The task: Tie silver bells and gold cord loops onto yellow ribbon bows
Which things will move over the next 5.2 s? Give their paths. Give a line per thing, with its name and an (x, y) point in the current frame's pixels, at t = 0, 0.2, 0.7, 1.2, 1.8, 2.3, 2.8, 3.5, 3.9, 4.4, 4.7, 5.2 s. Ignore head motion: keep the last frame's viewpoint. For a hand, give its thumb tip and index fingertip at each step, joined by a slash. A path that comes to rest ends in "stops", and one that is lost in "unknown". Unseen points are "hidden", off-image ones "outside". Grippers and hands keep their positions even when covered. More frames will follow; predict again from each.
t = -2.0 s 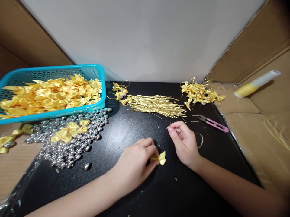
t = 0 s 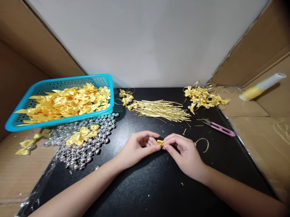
yellow ribbon bow: (160, 143) (159, 145) (159, 142) (160, 143) (160, 143) (161, 144) (162, 148) (160, 146) (161, 147) (170, 163) (169, 157) (164, 150)
gold cord with needle: (204, 140) (204, 140) (202, 139) (202, 139) (203, 139) (203, 139) (203, 139) (203, 140) (177, 161) (178, 145) (214, 117) (211, 113)
left hand: (161, 147)/(162, 139) (161, 146)/(160, 148) (160, 144)/(154, 146) (158, 146)/(155, 150) (158, 147)/(156, 151) (158, 147)/(156, 152) (158, 152)/(162, 158) (155, 149)/(156, 154) (156, 150)/(158, 156) (164, 163)/(168, 173) (164, 157)/(165, 163) (162, 149)/(163, 141)
right hand: (164, 145)/(164, 150) (164, 145)/(164, 149) (163, 149)/(165, 159) (163, 149)/(166, 158) (163, 149)/(166, 159) (163, 149)/(165, 159) (163, 150)/(164, 161) (159, 152)/(161, 156) (170, 136)/(166, 143) (190, 110)/(190, 112) outside (271, 69)/(275, 69)

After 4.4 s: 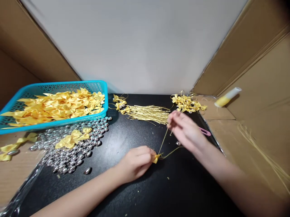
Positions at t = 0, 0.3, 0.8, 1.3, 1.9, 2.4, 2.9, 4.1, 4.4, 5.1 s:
yellow ribbon bow: (156, 158) (156, 153) (152, 148) (149, 156) (149, 156) (149, 156) (149, 156) hidden hidden (199, 188)
silver bell: (178, 143) (178, 143) (178, 143) (178, 143) (178, 143) (164, 116) (167, 119) hidden hidden hidden
gold cord with needle: (163, 142) (193, 119) (190, 116) (192, 130) (226, 172) (186, 150) (179, 159) hidden hidden (202, 124)
left hand: (152, 159)/(155, 168) (153, 154)/(153, 160) (151, 148)/(152, 141) (171, 138)/(172, 137) (180, 148)/(179, 141) (164, 114)/(165, 120) (172, 118)/(169, 122) unknown
right hand: (172, 113)/(173, 115) (239, 78)/(238, 85) (224, 85)/(226, 85) (206, 120)/(205, 116) (264, 143)/(251, 138) (183, 120)/(187, 116) (173, 128)/(180, 129) (179, 121)/(179, 116) (216, 97)/(202, 90) (218, 56)/(206, 67)

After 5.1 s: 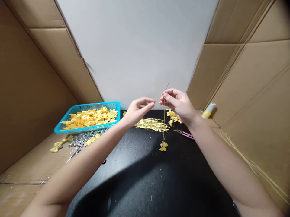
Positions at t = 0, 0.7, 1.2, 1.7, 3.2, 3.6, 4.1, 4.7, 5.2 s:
yellow ribbon bow: (164, 146) (164, 145) (161, 156) (154, 147) (156, 142) (156, 144) (158, 145) (158, 147) (158, 148)
silver bell: hidden hidden (159, 156) (151, 149) (156, 145) stops
gold cord with needle: (164, 118) (182, 116) (183, 126) (176, 136) (156, 128) (157, 133) (158, 148) stops
left hand: (155, 103)/(156, 103) (165, 149)/(163, 152) (160, 150)/(159, 155) (151, 139)/(151, 146) (153, 138)/(154, 137) (155, 141)/(155, 139) (155, 143)/(153, 142) stops
right hand: (162, 93)/(163, 95) (197, 97)/(198, 98) (203, 96)/(205, 97) (194, 114)/(198, 117) (165, 103)/(169, 108) (171, 110)/(173, 115) (160, 147)/(160, 151) stops

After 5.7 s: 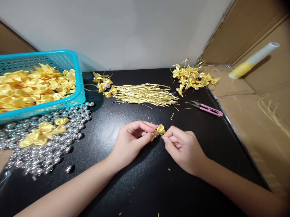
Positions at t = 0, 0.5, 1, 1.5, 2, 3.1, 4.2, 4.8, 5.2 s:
left hand: (156, 133)/(156, 135) (157, 134)/(155, 135) (156, 134)/(156, 135) (155, 134)/(156, 137) (156, 135)/(158, 137) (154, 134)/(157, 136) (155, 134)/(157, 136) (155, 137)/(158, 139) (156, 135)/(156, 124)

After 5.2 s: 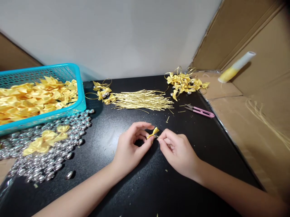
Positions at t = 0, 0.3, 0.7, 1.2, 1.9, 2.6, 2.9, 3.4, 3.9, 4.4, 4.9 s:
gold cord with needle: (157, 137) (157, 137) (157, 137) (157, 137) (157, 136) (157, 137) (157, 137) (157, 137) (157, 139) (158, 142) (158, 144)
left hand: (153, 138)/(152, 128) (154, 139)/(154, 129) (154, 138)/(152, 127) (154, 137)/(151, 126) (154, 137)/(152, 127) (153, 137)/(152, 126) (154, 137)/(151, 126) (154, 138)/(152, 127) (155, 141)/(155, 130) (154, 142)/(152, 134) (154, 140)/(149, 135)

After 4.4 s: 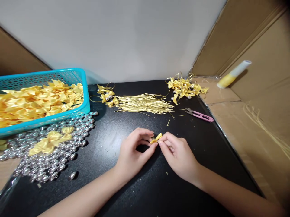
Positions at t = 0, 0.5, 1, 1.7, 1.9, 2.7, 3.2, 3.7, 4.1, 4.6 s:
yellow ribbon bow: (156, 139) (158, 138) (157, 137) (157, 139) (157, 139) (158, 140) (158, 140) (157, 138) (159, 141) (162, 145)
gold cord with needle: (159, 144) (159, 146) hidden hidden hidden hidden hidden hidden (174, 143) (177, 145)
left hand: (156, 144)/(153, 137) (155, 143)/(150, 137) (154, 140)/(156, 145) (153, 139)/(151, 150) (154, 140)/(153, 150) (155, 141)/(154, 151) (156, 142)/(156, 151) (155, 142)/(156, 149) (156, 145)/(157, 152) (157, 148)/(157, 154)
right hand: (160, 143)/(160, 149) (161, 141)/(162, 148) (161, 143)/(163, 150) (163, 144)/(168, 155) (162, 144)/(167, 155) (161, 145)/(170, 154) (162, 145)/(169, 154) (159, 147)/(161, 150) (159, 149)/(164, 143) (161, 146)/(163, 141)

